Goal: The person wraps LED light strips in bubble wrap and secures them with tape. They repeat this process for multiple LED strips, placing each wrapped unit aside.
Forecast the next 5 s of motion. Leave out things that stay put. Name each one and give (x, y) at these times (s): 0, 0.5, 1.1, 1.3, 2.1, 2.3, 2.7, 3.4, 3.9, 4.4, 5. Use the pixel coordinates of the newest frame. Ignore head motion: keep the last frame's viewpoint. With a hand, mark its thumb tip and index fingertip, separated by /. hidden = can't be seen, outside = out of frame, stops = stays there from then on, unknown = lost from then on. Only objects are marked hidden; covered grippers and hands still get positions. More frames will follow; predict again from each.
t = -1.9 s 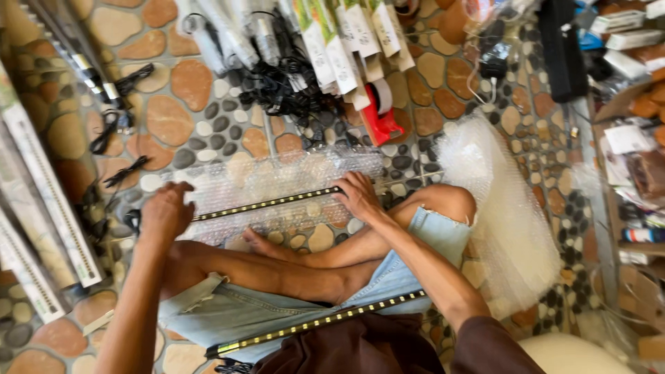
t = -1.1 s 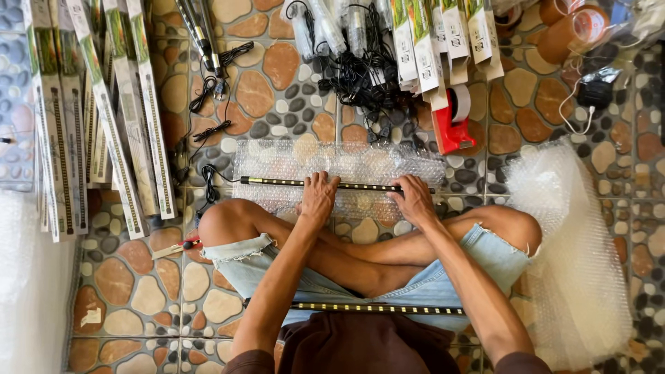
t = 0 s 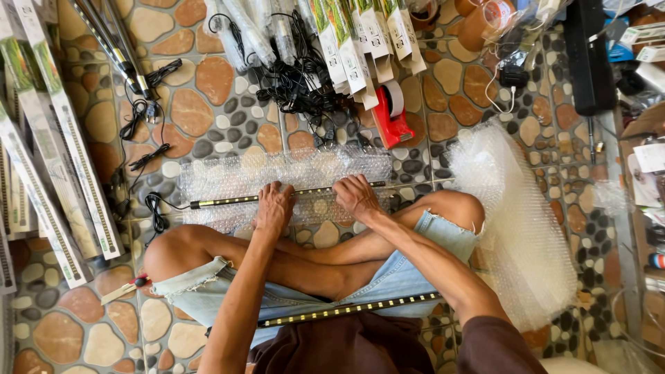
black LED light strip: (289, 194) (293, 188) (295, 190) (296, 176) (268, 188) (233, 229) (287, 252) (299, 250) (313, 257) (289, 228) (294, 216)
bubble wrap sheet: (288, 189) (292, 181) (294, 182) (295, 173) (268, 187) (233, 229) (293, 239) (302, 238) (317, 243) (292, 220) (296, 207)
left hand: (294, 200)/(291, 196) (292, 183)/(280, 187) (302, 187)/(281, 184) (305, 181)/(282, 185) (264, 192)/(260, 178) (241, 227)/(234, 220) (293, 279)/(288, 273) (312, 261)/(307, 265) (323, 289)/(316, 286) (308, 247)/(295, 263) (307, 229)/(300, 237)
right hand: (339, 192)/(337, 192) (340, 187)/(343, 178) (349, 186)/(358, 180) (349, 180)/(352, 171) (317, 197)/(319, 181) (339, 176)/(339, 174) (403, 124)/(411, 119) (408, 153)/(410, 154) (345, 173)/(340, 150) (401, 126)/(401, 126) (347, 176)/(345, 176)

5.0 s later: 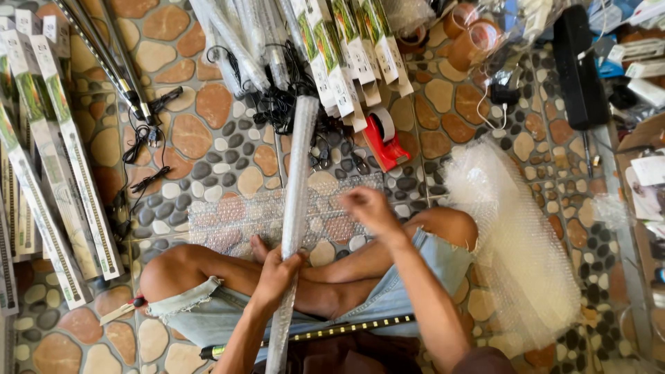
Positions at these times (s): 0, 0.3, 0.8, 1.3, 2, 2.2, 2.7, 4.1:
black LED light strip: (291, 239) (301, 241) (226, 166) (237, 158) (229, 164) (256, 131) (207, 48) hidden
black LED light strip: (122, 50) (122, 50) (122, 50) (122, 50) (122, 50) (122, 50) (122, 50) (158, 235)
bubble wrap sheet: (292, 231) (303, 234) (226, 166) (237, 158) (229, 164) (256, 131) (207, 48) hidden
bubble wrap sheet: (275, 216) (275, 216) (275, 216) (275, 216) (275, 216) (275, 216) (268, 218) (284, 206)
left hand: (303, 253)/(295, 260) (314, 272)/(307, 269) (255, 182)/(251, 196) (263, 174)/(252, 172) (239, 197)/(268, 194) (228, 190)/(262, 178) (255, 215)/(239, 198) (114, 267)/(121, 260)
right hand: (340, 201)/(339, 200) (313, 230)/(310, 211) (393, 155)/(396, 152) (364, 192)/(367, 190) (275, 288)/(269, 281) (274, 244)/(284, 240) (264, 113)/(276, 100) (318, 202)/(308, 189)

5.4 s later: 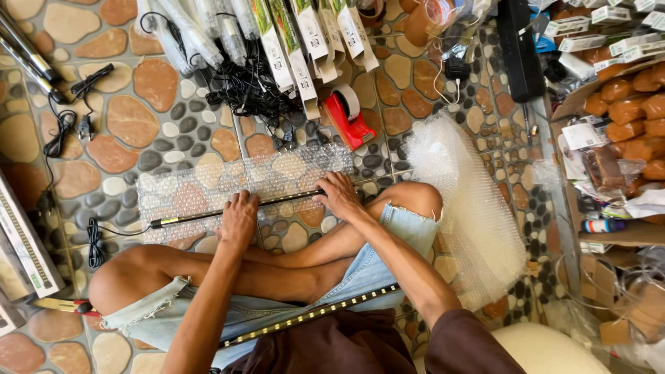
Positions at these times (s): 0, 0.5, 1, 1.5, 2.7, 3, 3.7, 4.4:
black LED light strip: (239, 209) (251, 205) (260, 203) (261, 195) (257, 176) (227, 196) (279, 256) (282, 251)
bubble wrap sheet: (247, 192) (252, 187) (257, 184) (258, 180) (257, 177) (226, 197) (277, 247) (282, 241)
left hand: (249, 211)/(255, 205) (247, 207)/(254, 202) (269, 212)/(261, 200) (258, 186)/(248, 192) (263, 188)/(256, 176) (222, 198)/(224, 195) (292, 261)/(280, 273) (292, 263)/(283, 268)
right hand: (315, 199)/(317, 189) (307, 200)/(310, 191) (314, 199)/(314, 195) (313, 194)/(314, 183) (284, 190)/(289, 156) (291, 195)/(282, 178) (370, 131)/(371, 128) (301, 164)/(308, 164)

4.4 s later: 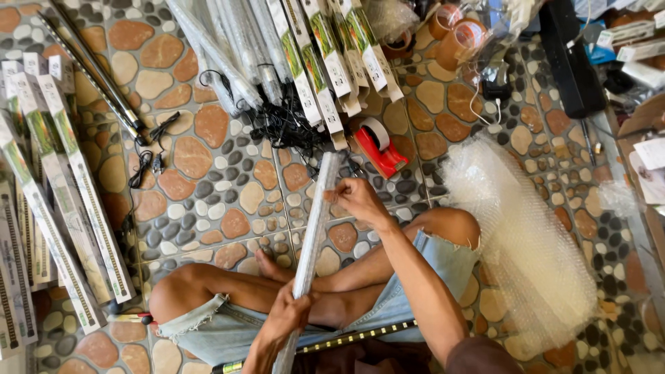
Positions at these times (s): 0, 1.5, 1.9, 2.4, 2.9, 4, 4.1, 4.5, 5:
black LED light strip: (302, 283) (292, 250) (290, 251) (195, 225) (186, 220) (199, 195) (201, 133) (174, 69) hidden
bubble wrap sheet: (304, 272) (292, 242) (290, 244) (195, 225) (186, 220) (199, 195) (201, 133) (174, 69) hidden
left hand: (316, 293)/(307, 297) (312, 254)/(304, 260) (304, 259)/(302, 265) (224, 247)/(218, 229) (215, 235)/(202, 218) (193, 207)/(242, 207) (231, 222)/(224, 209) (245, 221)/(240, 214) (247, 222)/(242, 214)
right hand: (325, 199)/(333, 198) (315, 229)/(315, 225) (299, 234)/(306, 217) (394, 169)/(397, 163) (394, 181)/(400, 182) (239, 299)/(235, 275) (249, 235)/(266, 214) (242, 138)/(243, 108) (496, 210)/(512, 205)

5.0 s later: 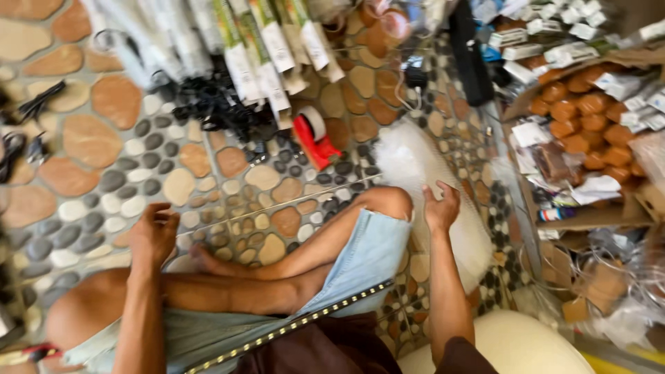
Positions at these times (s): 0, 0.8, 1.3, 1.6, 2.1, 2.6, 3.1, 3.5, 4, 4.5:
black LED light strip: (291, 326) (291, 326) (291, 326) (291, 326) (291, 326) (283, 332) (215, 280) (227, 215) stops
bubble wrap sheet: hidden (418, 150) (274, 205) (243, 223) (215, 191) (226, 195) (226, 195) (226, 195) (226, 195) (229, 200)
red tape dispenser: (315, 138) (315, 138) (315, 138) (315, 138) (314, 134) (330, 117) stops
left hand: (178, 216)/(169, 207) (282, 241)/(270, 214) (213, 233)/(228, 213) (140, 213)/(154, 198) (203, 218)/(175, 192) (234, 299)/(228, 313) (81, 351)/(104, 328) (101, 246)/(100, 241) (108, 234)/(104, 223) (230, 225)/(229, 210)
right hand: (425, 186)/(438, 181) (408, 157)/(412, 144) (322, 215)/(329, 180) (319, 197)/(315, 194) (292, 181)/(294, 155) (325, 334)/(313, 312) (314, 249)/(311, 235) (280, 213)/(282, 202) (276, 213)/(279, 203) (273, 218)/(278, 202)

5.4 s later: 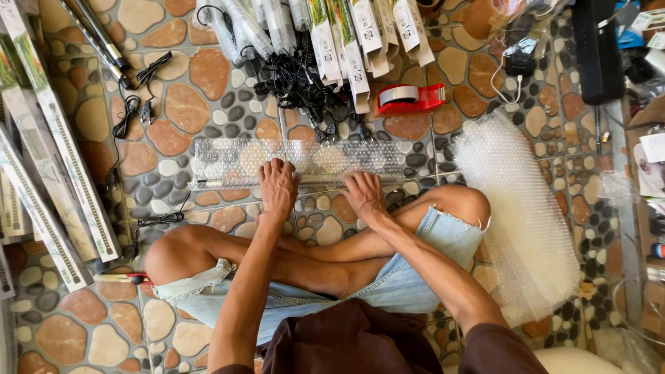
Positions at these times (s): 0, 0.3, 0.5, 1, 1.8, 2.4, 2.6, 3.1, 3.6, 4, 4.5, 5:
black LED light strip: (296, 181) (300, 181) (297, 186) (296, 179) (275, 205) (284, 231) (290, 236) (302, 246) (311, 245) (301, 234) (299, 226) (311, 227)
bubble wrap sheet: (298, 164) (299, 165) (296, 171) (296, 171) (282, 197) (290, 216) (296, 223) (305, 237) (316, 236) (306, 227) (300, 220) (316, 221)
red tape dispenser: (409, 100) (409, 100) (409, 100) (409, 100) (409, 100) (398, 113) (385, 122) stops
left hand: (299, 178)/(291, 173) (300, 176)/(289, 177) (308, 185)/(289, 184) (305, 173)/(283, 172) (266, 220)/(257, 203) (302, 244)/(288, 251) (305, 246)/(297, 252) (309, 259)/(298, 259) (319, 258)/(310, 261) (317, 254)/(308, 255) (315, 232)/(308, 233) (329, 243)/(319, 245)
right hand: (343, 191)/(344, 181) (341, 185)/(345, 178) (342, 184)/(345, 177) (322, 198)/(326, 176) (362, 140)/(365, 143) (403, 138)/(425, 121) (377, 155)/(396, 142) (392, 156)/(397, 159) (332, 164)/(344, 161) (396, 142)/(403, 135) (392, 167)/(399, 169) (314, 210)/(313, 182)

